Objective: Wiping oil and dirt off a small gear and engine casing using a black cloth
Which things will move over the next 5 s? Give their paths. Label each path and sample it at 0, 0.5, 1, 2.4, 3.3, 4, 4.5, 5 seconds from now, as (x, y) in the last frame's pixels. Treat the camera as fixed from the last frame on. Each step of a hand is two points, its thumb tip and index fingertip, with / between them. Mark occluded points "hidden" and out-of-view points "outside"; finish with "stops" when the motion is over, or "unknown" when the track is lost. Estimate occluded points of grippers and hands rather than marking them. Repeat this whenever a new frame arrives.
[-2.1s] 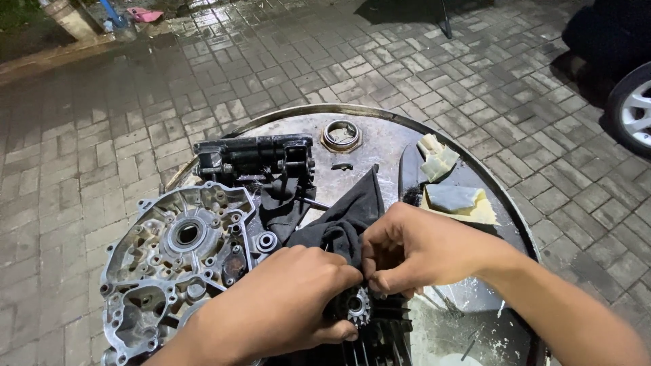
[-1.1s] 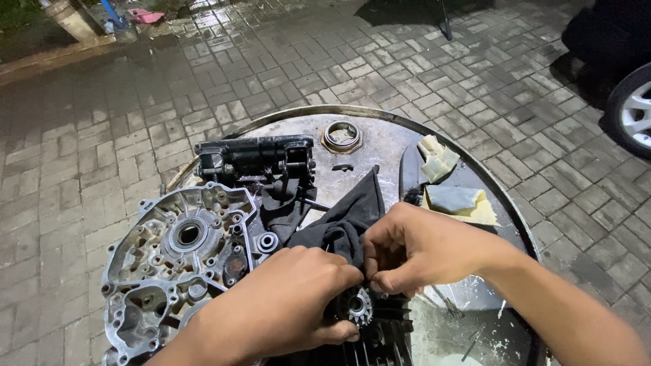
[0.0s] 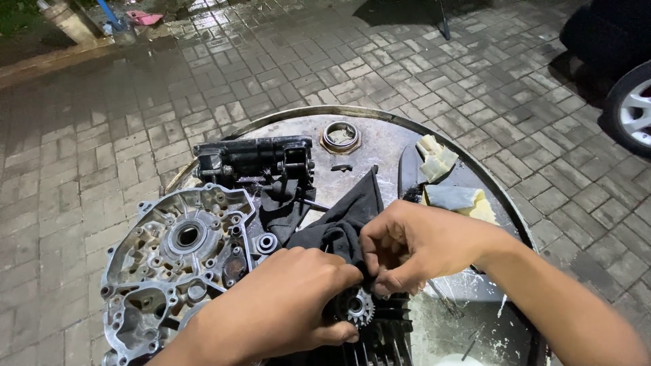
small thin scrap of sandpaper: hidden (370, 285) hidden (366, 238) hidden (378, 282) hidden hidden
left hand: (352, 338)/(337, 301) (351, 340)/(328, 298) (352, 338)/(331, 302) (347, 335)/(341, 297) (362, 339)/(351, 302) (353, 339)/(354, 300) (354, 342)/(346, 299) (352, 341)/(347, 299)
right hand: (380, 288)/(382, 281) (375, 290)/(381, 286) (369, 286)/(373, 287) (369, 246)/(359, 232) (372, 294)/(377, 294) (378, 287)/(378, 287) (375, 294)/(385, 292) (374, 291)/(387, 293)

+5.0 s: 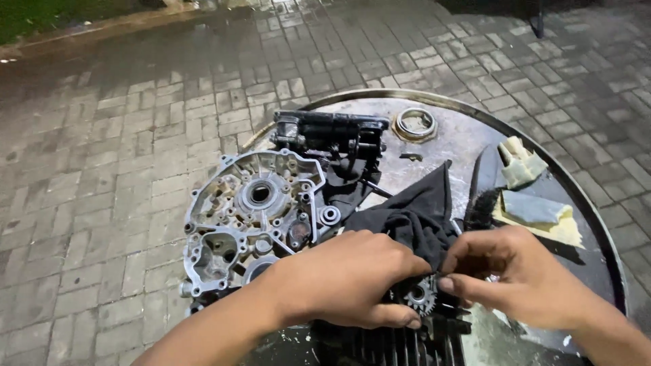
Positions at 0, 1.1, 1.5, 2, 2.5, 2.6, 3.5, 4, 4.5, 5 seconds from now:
small thin scrap of sandpaper: hidden (439, 282) (436, 284) (438, 281) (440, 279) (439, 285) (446, 273) (442, 268) (437, 275) (448, 272)
left hand: (415, 325)/(411, 284) (417, 322)/(425, 285) (418, 323)/(426, 285) (417, 320)/(439, 277) (416, 320)/(437, 279) (416, 321)/(432, 282) (414, 320)/(438, 268) (424, 324)/(413, 285) (425, 322)/(403, 285) (423, 323)/(399, 287)
right hand: (437, 284)/(449, 289) (436, 290)/(447, 293) (441, 289)/(444, 292) (440, 286)/(449, 292) (441, 283)/(447, 290) (440, 291)/(450, 296) (447, 275)/(453, 280) (449, 267)/(443, 266) (437, 279)/(445, 282) (444, 279)/(457, 279)

